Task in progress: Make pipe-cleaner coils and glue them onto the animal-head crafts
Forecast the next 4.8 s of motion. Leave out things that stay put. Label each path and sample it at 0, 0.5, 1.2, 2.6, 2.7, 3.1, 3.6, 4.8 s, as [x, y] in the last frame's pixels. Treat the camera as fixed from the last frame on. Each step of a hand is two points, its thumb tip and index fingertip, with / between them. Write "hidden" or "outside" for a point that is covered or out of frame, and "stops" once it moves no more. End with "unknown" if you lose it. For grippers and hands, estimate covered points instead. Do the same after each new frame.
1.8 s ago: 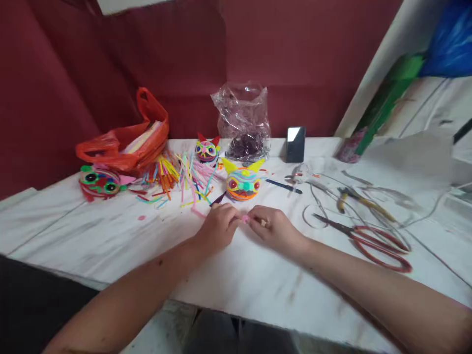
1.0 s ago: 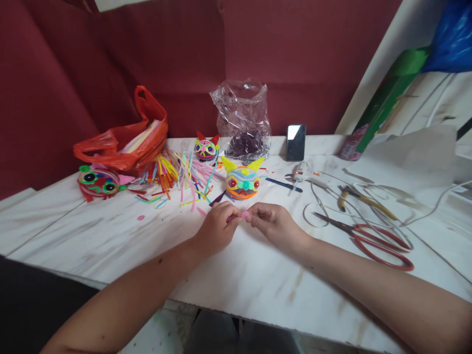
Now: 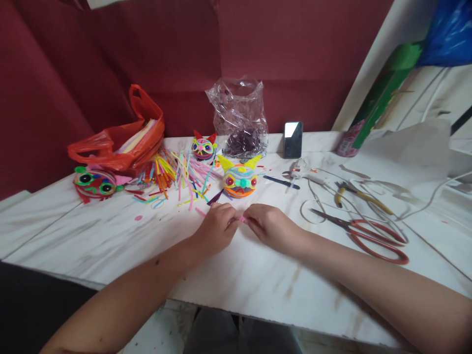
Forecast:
pink pipe-cleaner coil: [243, 219] [240, 211] [243, 211] [239, 210] [240, 209] [242, 213] stops
right hand: [245, 219]/[245, 226] [242, 212]/[244, 221] [243, 211]/[244, 219] [239, 212]/[239, 217] [240, 211]/[241, 218] [245, 214]/[247, 222] [241, 213]/[245, 219] [241, 211]/[251, 221]

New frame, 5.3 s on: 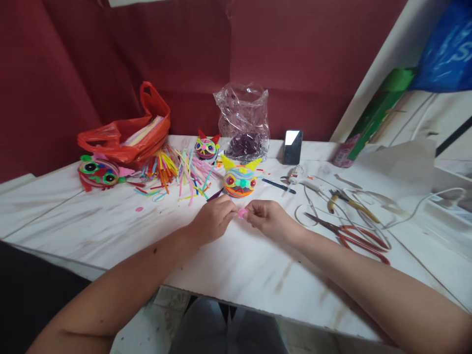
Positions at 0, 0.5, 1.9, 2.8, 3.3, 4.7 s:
pink pipe-cleaner coil: [243, 212] [243, 226] [242, 212] [243, 214] [242, 219] [240, 213]
left hand: [236, 211]/[235, 219] [239, 225]/[239, 231] [236, 212]/[237, 217] [235, 212]/[234, 221] [237, 217]/[239, 222] [238, 212]/[237, 216]
right hand: [240, 214]/[249, 222] [248, 227]/[249, 235] [242, 213]/[252, 222] [239, 217]/[249, 225] [243, 223]/[255, 229] [241, 212]/[244, 222]

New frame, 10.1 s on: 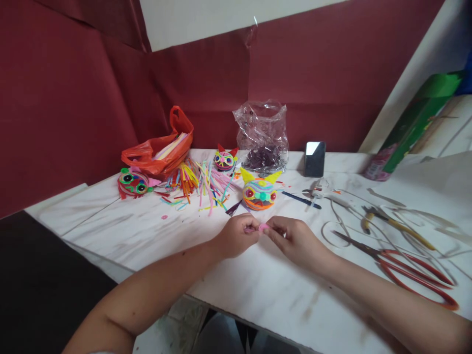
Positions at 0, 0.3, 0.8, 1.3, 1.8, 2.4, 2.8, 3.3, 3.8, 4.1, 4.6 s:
left hand: [262, 232]/[257, 236] [264, 232]/[261, 234] [258, 221]/[258, 225] [258, 226]/[258, 229] [260, 234]/[259, 240] [261, 237]/[258, 244] [259, 221]/[254, 227] [261, 225]/[259, 230] [257, 231]/[251, 236] [260, 237]/[257, 241] [258, 224]/[256, 230]
right hand: [265, 227]/[271, 239] [264, 228]/[271, 241] [261, 225]/[260, 229] [263, 221]/[267, 233] [267, 232]/[267, 239] [267, 236]/[268, 244] [261, 224]/[260, 227] [263, 222]/[264, 231] [259, 227]/[265, 238] [263, 233]/[268, 243] [259, 225]/[262, 234]

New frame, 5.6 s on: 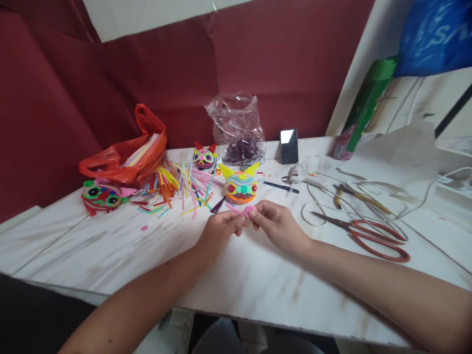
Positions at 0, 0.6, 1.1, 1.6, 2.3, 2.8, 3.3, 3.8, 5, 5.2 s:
pink pipe-cleaner coil: [249, 211] [246, 217] [242, 215] [247, 213] [243, 216] [244, 222] [241, 215] [245, 225] [243, 219] [243, 219]
left hand: [243, 217]/[247, 224] [240, 216]/[240, 228] [237, 213]/[235, 223] [242, 217]/[241, 226] [241, 217]/[237, 224] [244, 225]/[240, 233] [240, 216]/[234, 223] [248, 229]/[237, 237] [245, 223]/[236, 231] [243, 222]/[235, 229]
right hand: [248, 211]/[251, 221] [245, 217]/[255, 228] [241, 221]/[240, 225] [247, 212]/[251, 224] [243, 222]/[246, 230] [248, 226]/[254, 236] [242, 221]/[244, 226] [248, 227]/[252, 236] [241, 227]/[246, 233] [244, 224]/[247, 233]

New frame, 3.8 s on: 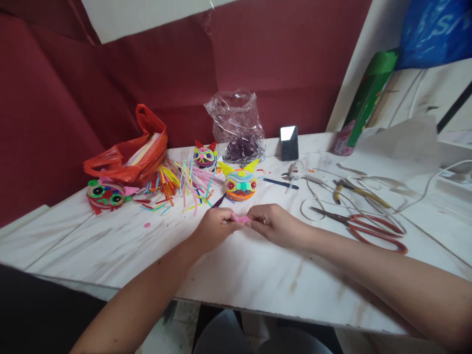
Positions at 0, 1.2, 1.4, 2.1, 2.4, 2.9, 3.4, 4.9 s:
pink pipe-cleaner coil: [243, 219] [241, 214] [241, 214] [244, 224] [243, 232] [244, 227] [248, 230] [250, 236]
left hand: [246, 224]/[236, 231] [243, 218]/[235, 225] [241, 217]/[234, 223] [244, 227]/[235, 236] [247, 237]/[239, 243] [246, 229]/[237, 235] [249, 231]/[243, 236] [251, 239]/[252, 240]
right hand: [247, 222]/[250, 230] [240, 221]/[245, 228] [242, 218]/[246, 227] [249, 226]/[259, 237] [247, 236]/[253, 245] [247, 231]/[246, 234] [246, 223]/[247, 229] [244, 231]/[248, 230]

